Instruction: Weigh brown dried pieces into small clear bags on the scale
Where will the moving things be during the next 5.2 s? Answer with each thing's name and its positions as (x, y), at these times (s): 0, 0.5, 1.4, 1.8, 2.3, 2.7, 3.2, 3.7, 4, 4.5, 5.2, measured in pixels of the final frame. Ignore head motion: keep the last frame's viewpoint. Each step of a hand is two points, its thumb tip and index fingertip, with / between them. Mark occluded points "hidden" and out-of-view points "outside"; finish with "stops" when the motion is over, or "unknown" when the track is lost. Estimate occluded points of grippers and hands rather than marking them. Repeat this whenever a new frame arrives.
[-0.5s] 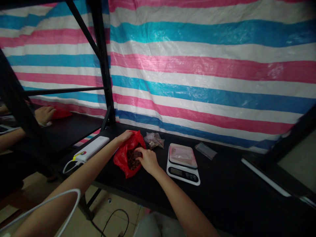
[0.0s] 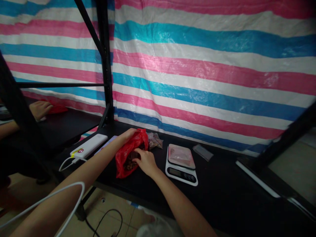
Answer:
small clear measuring cup: (135, 155) (136, 149) (199, 143) (195, 144) (192, 142) (193, 143) (193, 143) (194, 144) (195, 143) (203, 142) (135, 154)
small clear zip bag: (180, 155) (180, 155) (185, 154) (183, 148) (184, 145) (185, 146) (184, 146) (184, 147) (184, 147) (186, 156) (181, 156)
right hand: (133, 160)/(133, 152) (137, 154)/(138, 146) (205, 145)/(197, 140) (201, 145)/(198, 144) (198, 145)/(197, 139) (198, 145)/(196, 139) (197, 145)/(196, 138) (199, 145)/(196, 138) (201, 144)/(199, 138) (207, 145)/(206, 143) (138, 158)/(131, 150)

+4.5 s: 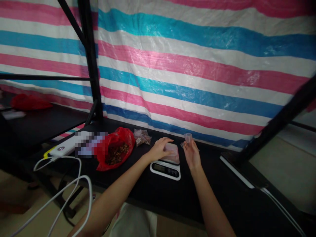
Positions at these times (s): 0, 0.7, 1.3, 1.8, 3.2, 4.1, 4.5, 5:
small clear measuring cup: (188, 138) (117, 151) (121, 155) (122, 154) (178, 137) stops
small clear zip bag: (170, 152) (165, 152) (165, 152) (165, 152) (169, 151) (167, 145) stops
left hand: (173, 152)/(174, 141) (103, 165)/(91, 158) (107, 156)/(109, 154) (109, 154)/(110, 152) (173, 158)/(175, 146) (173, 148)/(174, 139) stops
right hand: (191, 140)/(190, 139) (121, 155)/(113, 147) (124, 160)/(118, 152) (122, 158)/(118, 152) (182, 140)/(181, 135) (182, 140)/(181, 134) stops

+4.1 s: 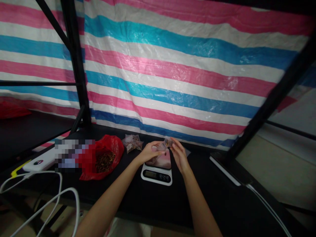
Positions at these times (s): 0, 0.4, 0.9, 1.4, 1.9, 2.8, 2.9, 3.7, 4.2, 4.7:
small clear measuring cup: (168, 142) (168, 143) (168, 143) (171, 141) (175, 142) (171, 153) (171, 152) hidden hidden hidden
small clear zip bag: (159, 150) (159, 151) (158, 150) (156, 146) (157, 148) (156, 156) stops
left hand: (164, 153)/(165, 143) (165, 153)/(165, 145) (164, 152)/(165, 144) (161, 148)/(161, 141) (161, 151)/(161, 143) (148, 138)/(150, 138) (146, 138)/(148, 139) (147, 141)/(149, 141) (144, 138)/(147, 139) (153, 144)/(153, 143)
right hand: (173, 145)/(171, 138) (173, 144)/(172, 136) (173, 144)/(172, 136) (175, 144)/(175, 144) (177, 145)/(178, 138) (167, 153)/(165, 153) (167, 152)/(165, 151) (156, 142)/(154, 142) (154, 141)/(151, 138) (157, 139)/(155, 140)

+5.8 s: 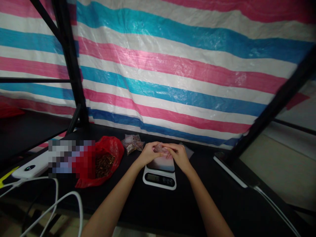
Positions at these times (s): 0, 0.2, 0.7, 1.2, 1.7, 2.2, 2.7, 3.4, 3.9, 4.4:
small clear measuring cup: hidden hidden (179, 150) (182, 142) (108, 163) (113, 164) stops
small clear zip bag: (162, 151) (162, 151) (163, 154) (158, 158) stops
left hand: (166, 155)/(165, 148) (166, 155)/(165, 148) (168, 161)/(165, 142) (105, 169)/(108, 161) (89, 177)/(70, 167) (94, 172)/(91, 164) (95, 168)/(93, 162) (92, 171)/(92, 161) (91, 171)/(88, 164) (92, 171)/(92, 162)
right hand: (166, 148)/(161, 146) (166, 147)/(163, 143) (177, 154)/(178, 144) (176, 144)/(182, 136) (110, 168)/(105, 159) (115, 168)/(110, 161) (113, 168)/(108, 160) (110, 170)/(107, 161) (114, 169)/(111, 162) (112, 172)/(107, 163)

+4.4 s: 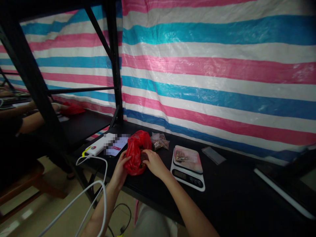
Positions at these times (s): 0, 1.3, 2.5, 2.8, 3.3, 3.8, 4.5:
small clear measuring cup: (144, 156) (209, 144) (200, 143) (199, 143) (207, 141) (211, 141) (146, 156)
small clear zip bag: (185, 157) (191, 156) (188, 148) (187, 149) (186, 149) (185, 155) (185, 155)
left hand: (132, 156)/(131, 150) (196, 164)/(198, 153) (194, 150)/(196, 145) (195, 151)/(196, 146) (195, 155)/(193, 145) (185, 144)/(186, 142) (127, 172)/(116, 162)
right hand: (144, 161)/(141, 153) (213, 145)/(209, 141) (203, 146)/(204, 138) (204, 146)/(202, 138) (212, 145)/(213, 137) (215, 144)/(213, 141) (147, 161)/(144, 152)

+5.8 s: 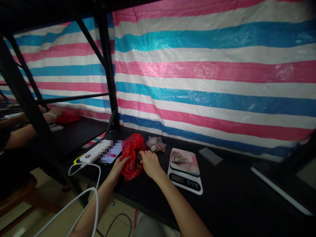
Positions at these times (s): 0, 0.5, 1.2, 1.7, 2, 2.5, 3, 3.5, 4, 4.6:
small clear measuring cup: (140, 157) (140, 155) (202, 143) (205, 146) (201, 146) (199, 146) (193, 145) (191, 144) (206, 147) (211, 149)
small clear zip bag: (182, 159) (182, 159) (182, 159) (188, 159) (189, 158) (186, 155) (183, 151) (181, 153) (183, 155) (181, 160)
left hand: (131, 156)/(131, 155) (129, 156)/(128, 153) (162, 171)/(160, 158) (193, 165)/(193, 149) (192, 167)/(192, 151) (191, 160)/(192, 150) (188, 153)/(189, 148) (188, 153)/(189, 150) (190, 159)/(190, 149) (178, 145)/(179, 142)
right hand: (142, 161)/(140, 154) (141, 159)/(139, 151) (208, 143)/(202, 139) (211, 145)/(206, 142) (206, 144)/(202, 142) (204, 144)/(200, 143) (197, 145)/(195, 141) (197, 145)/(194, 140) (214, 146)/(213, 142) (212, 148)/(212, 149)

